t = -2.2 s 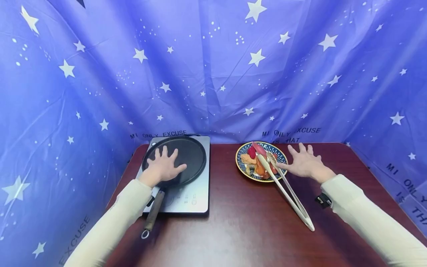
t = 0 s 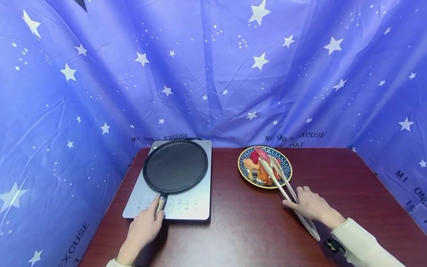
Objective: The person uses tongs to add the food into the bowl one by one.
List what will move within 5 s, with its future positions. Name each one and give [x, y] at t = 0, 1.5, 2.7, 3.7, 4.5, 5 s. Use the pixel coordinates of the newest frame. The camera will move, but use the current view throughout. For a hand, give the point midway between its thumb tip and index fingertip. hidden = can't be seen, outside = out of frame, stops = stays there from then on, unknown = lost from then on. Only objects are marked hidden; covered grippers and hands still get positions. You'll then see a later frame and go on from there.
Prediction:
cream kitchen tongs: [290, 195] [290, 183] [296, 167] [287, 161] [285, 162] [291, 165]
right hand: [298, 201] [307, 197] [308, 174] [299, 169] [299, 169] [302, 172]

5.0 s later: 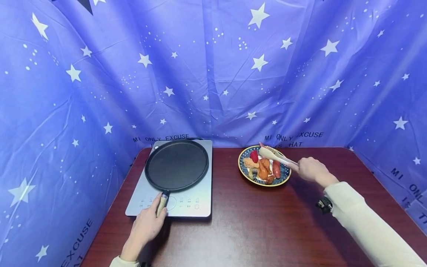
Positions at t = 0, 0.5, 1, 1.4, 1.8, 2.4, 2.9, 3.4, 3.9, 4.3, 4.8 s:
cream kitchen tongs: [290, 163] [292, 164] [295, 166] [294, 170] [291, 171] [291, 173] [283, 169] [263, 168] [238, 170] [224, 171] [222, 173]
pink meat slice: [264, 148] [267, 147] [268, 147] [266, 150] [262, 150] [263, 151] [251, 148] [230, 150] [207, 156] [194, 157] [194, 158]
right hand: [300, 170] [303, 171] [304, 173] [303, 177] [299, 178] [300, 179] [291, 177] [273, 177] [249, 179] [235, 181] [232, 180]

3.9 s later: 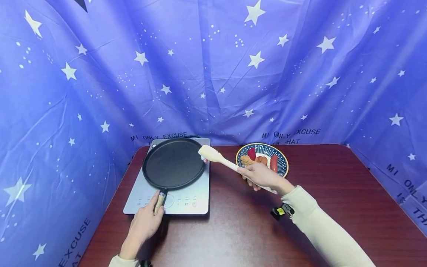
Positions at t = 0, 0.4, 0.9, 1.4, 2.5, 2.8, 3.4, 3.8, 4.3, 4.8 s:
cream kitchen tongs: [236, 168] [222, 169] [220, 170] [217, 165] [212, 158] [211, 157] [208, 155] [205, 154] [202, 155] [215, 151]
pink meat slice: [204, 154] [192, 155] [191, 156] [190, 151] [187, 144] [186, 143] [183, 142] [181, 142] [180, 147] [180, 147]
right hand: [246, 176] [233, 178] [229, 178] [227, 171] [223, 163] [221, 162] [217, 159] [215, 158] [211, 158] [225, 156]

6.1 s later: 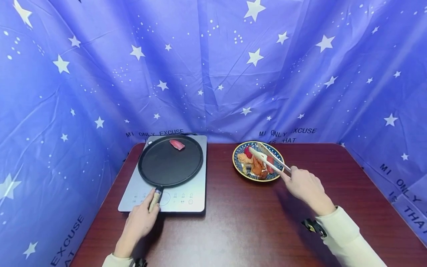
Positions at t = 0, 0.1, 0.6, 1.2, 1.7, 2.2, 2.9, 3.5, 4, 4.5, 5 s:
cream kitchen tongs: [280, 168] [284, 170] [291, 178] [292, 179] [293, 178] [291, 174] [291, 171] [290, 169] [294, 170] [296, 173] [296, 174]
red sausage: [270, 164] [270, 164] [270, 164] [270, 164] [272, 160] [270, 157] [269, 155] stops
right hand: [291, 176] [295, 179] [305, 187] [306, 190] [305, 187] [304, 184] [302, 179] stops

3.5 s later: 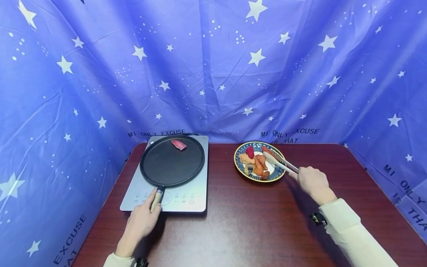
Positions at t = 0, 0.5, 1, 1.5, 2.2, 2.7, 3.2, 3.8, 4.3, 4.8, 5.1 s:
cream kitchen tongs: [292, 170] [296, 171] [298, 174] [298, 174] [293, 175] [291, 175] [287, 177] [279, 176] [267, 175] [251, 170] [240, 168]
red sausage: [269, 154] [269, 154] [269, 155] [269, 155] [264, 153] [261, 153] [256, 153] [246, 155] [233, 154] [219, 155] [206, 152]
right hand: [303, 178] [306, 180] [305, 181] [305, 179] [302, 181] [298, 183] [294, 184] [286, 183] [275, 182] [260, 177] [249, 175]

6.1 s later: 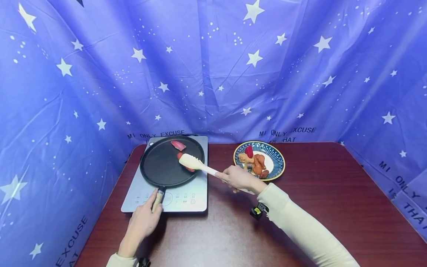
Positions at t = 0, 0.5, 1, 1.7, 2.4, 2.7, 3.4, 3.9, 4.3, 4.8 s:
cream kitchen tongs: [216, 174] [212, 173] [208, 172] [204, 169] [203, 166] [202, 164] [200, 163] [196, 161] [194, 160] [193, 160]
red sausage: [185, 162] [182, 162] [180, 160] [178, 158] [178, 155] [178, 153] [178, 151] [175, 150] stops
right hand: [226, 181] [221, 181] [217, 178] [214, 175] [213, 171] [211, 170] [208, 168] [204, 167] [202, 166] [201, 165]

